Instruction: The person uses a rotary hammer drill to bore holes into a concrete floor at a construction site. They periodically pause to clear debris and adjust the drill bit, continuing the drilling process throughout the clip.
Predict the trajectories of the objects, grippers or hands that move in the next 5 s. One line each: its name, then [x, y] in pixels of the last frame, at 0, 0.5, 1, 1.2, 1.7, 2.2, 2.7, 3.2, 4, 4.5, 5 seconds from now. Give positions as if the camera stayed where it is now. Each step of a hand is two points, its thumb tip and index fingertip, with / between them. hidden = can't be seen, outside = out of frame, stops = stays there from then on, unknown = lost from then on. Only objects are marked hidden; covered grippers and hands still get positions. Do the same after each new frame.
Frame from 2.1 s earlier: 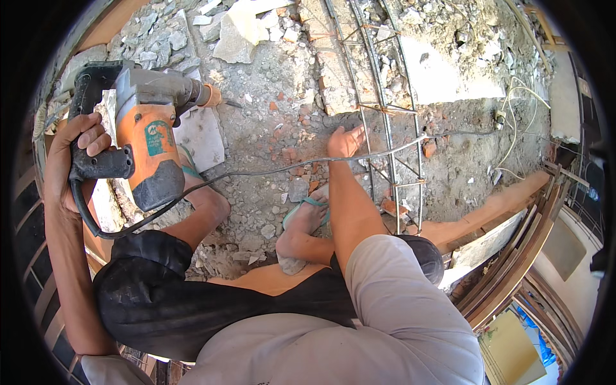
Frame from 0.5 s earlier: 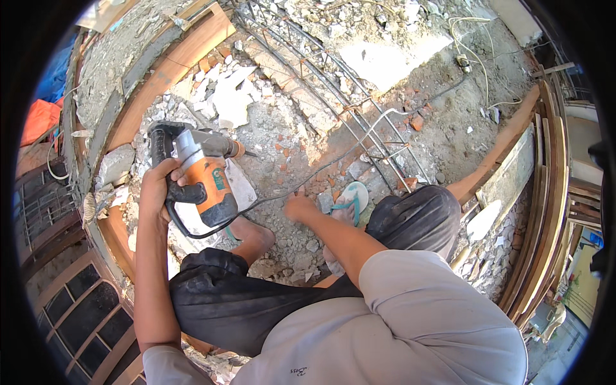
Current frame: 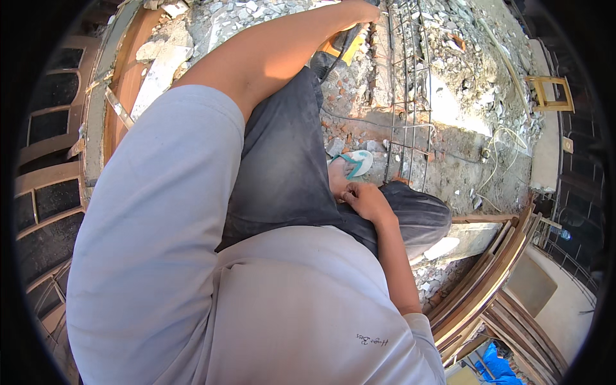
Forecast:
orange and grey rotary hammer drill: [348, 40] [349, 37] [323, 29] [314, 32] [310, 36] [299, 34] [316, 39] [320, 40] [326, 43] [317, 41] [317, 40]
left hand: [370, 19]/[365, 21] [357, 16]/[355, 14] [309, 17]/[312, 15] [295, 17]/[299, 17] [299, 25]/[300, 18] [293, 25]/[287, 19] [320, 24]/[311, 9] [322, 22]/[313, 7] [324, 28]/[324, 19] [315, 18]/[313, 5] [316, 19]/[310, 3]
right hand: [345, 195]/[346, 193] [343, 192]/[349, 184] [336, 192]/[337, 184] [335, 192]/[336, 183] [331, 182]/[335, 179] [330, 183]/[332, 176] [330, 181]/[332, 176] [330, 191]/[321, 181] [331, 189]/[327, 176] [323, 181]/[324, 170] [324, 179]/[327, 170]

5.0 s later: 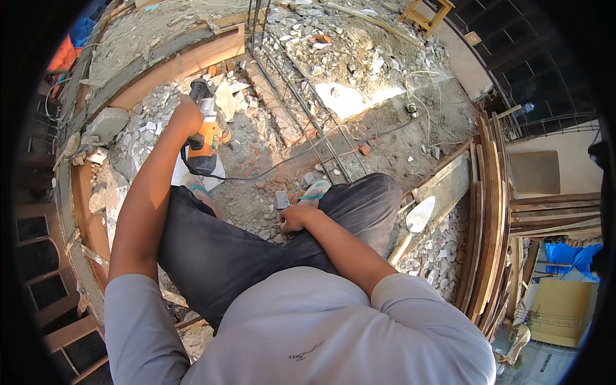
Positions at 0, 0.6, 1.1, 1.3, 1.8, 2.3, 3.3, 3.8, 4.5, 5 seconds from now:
orange and grey rotary hammer drill: [205, 128] [204, 129] [202, 131] [202, 130] [204, 129] [207, 129] [238, 180] [278, 179] [286, 173] [295, 168]
left hand: [193, 113]/[183, 102] [193, 112]/[184, 103] [192, 114]/[183, 105] [191, 113]/[182, 106] [198, 116]/[193, 108] [204, 116]/[195, 107] [233, 161]/[231, 168] [275, 178]/[267, 186] [281, 161]/[277, 165] [298, 164]/[293, 168]
right hand: [284, 231]/[284, 222] [283, 231]/[284, 223] [285, 230]/[285, 222] [283, 232]/[283, 221] [285, 228]/[285, 221] [281, 229]/[285, 220] [241, 220]/[247, 190] [252, 227]/[266, 202] [262, 201]/[276, 187] [272, 196]/[288, 183]

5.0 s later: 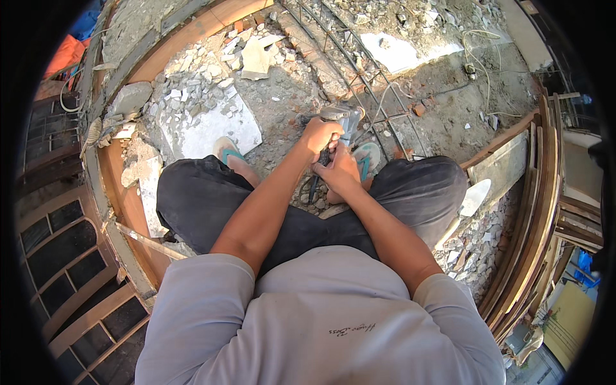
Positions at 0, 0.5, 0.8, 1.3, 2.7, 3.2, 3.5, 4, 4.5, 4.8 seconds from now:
orange and grey rotary hammer drill: [339, 133] [329, 138] [340, 130] [325, 133] [331, 140] [328, 135] [326, 134] [329, 127] [331, 140] [332, 126]
left hand: [341, 129]/[336, 133] [322, 131]/[316, 138] [336, 124]/[333, 129] [320, 128]/[316, 135] [322, 138]/[317, 142] [320, 132]/[315, 135] [323, 138]/[319, 143] [321, 131]/[318, 135] [328, 146]/[327, 148] [327, 129]/[326, 131]
right hand: [312, 165]/[331, 149] [301, 171]/[316, 156] [316, 163]/[329, 149] [302, 171]/[318, 153] [304, 177]/[321, 154] [304, 169]/[319, 151] [299, 172]/[319, 158] [303, 160]/[321, 145] [299, 182]/[321, 165] [311, 164]/[327, 147]

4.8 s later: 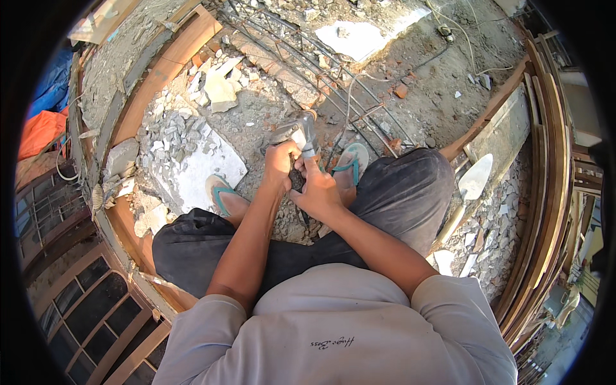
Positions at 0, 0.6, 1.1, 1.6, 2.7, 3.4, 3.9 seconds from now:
orange and grey rotary hammer drill: [301, 144] [302, 145] [308, 138] [312, 144] [313, 138] [310, 134] [309, 143]
left hand: [296, 149]/[296, 152] [290, 142]/[288, 147] [292, 137]/[291, 140] [307, 144]/[304, 152] [303, 138]/[300, 144] [294, 133]/[292, 139] [299, 143]/[296, 146]
right hand: [291, 189]/[302, 167] [291, 183]/[303, 158] [298, 177]/[308, 151] [298, 184]/[311, 159] [305, 176]/[315, 153] [302, 174]/[310, 149] [302, 187]/[311, 158]

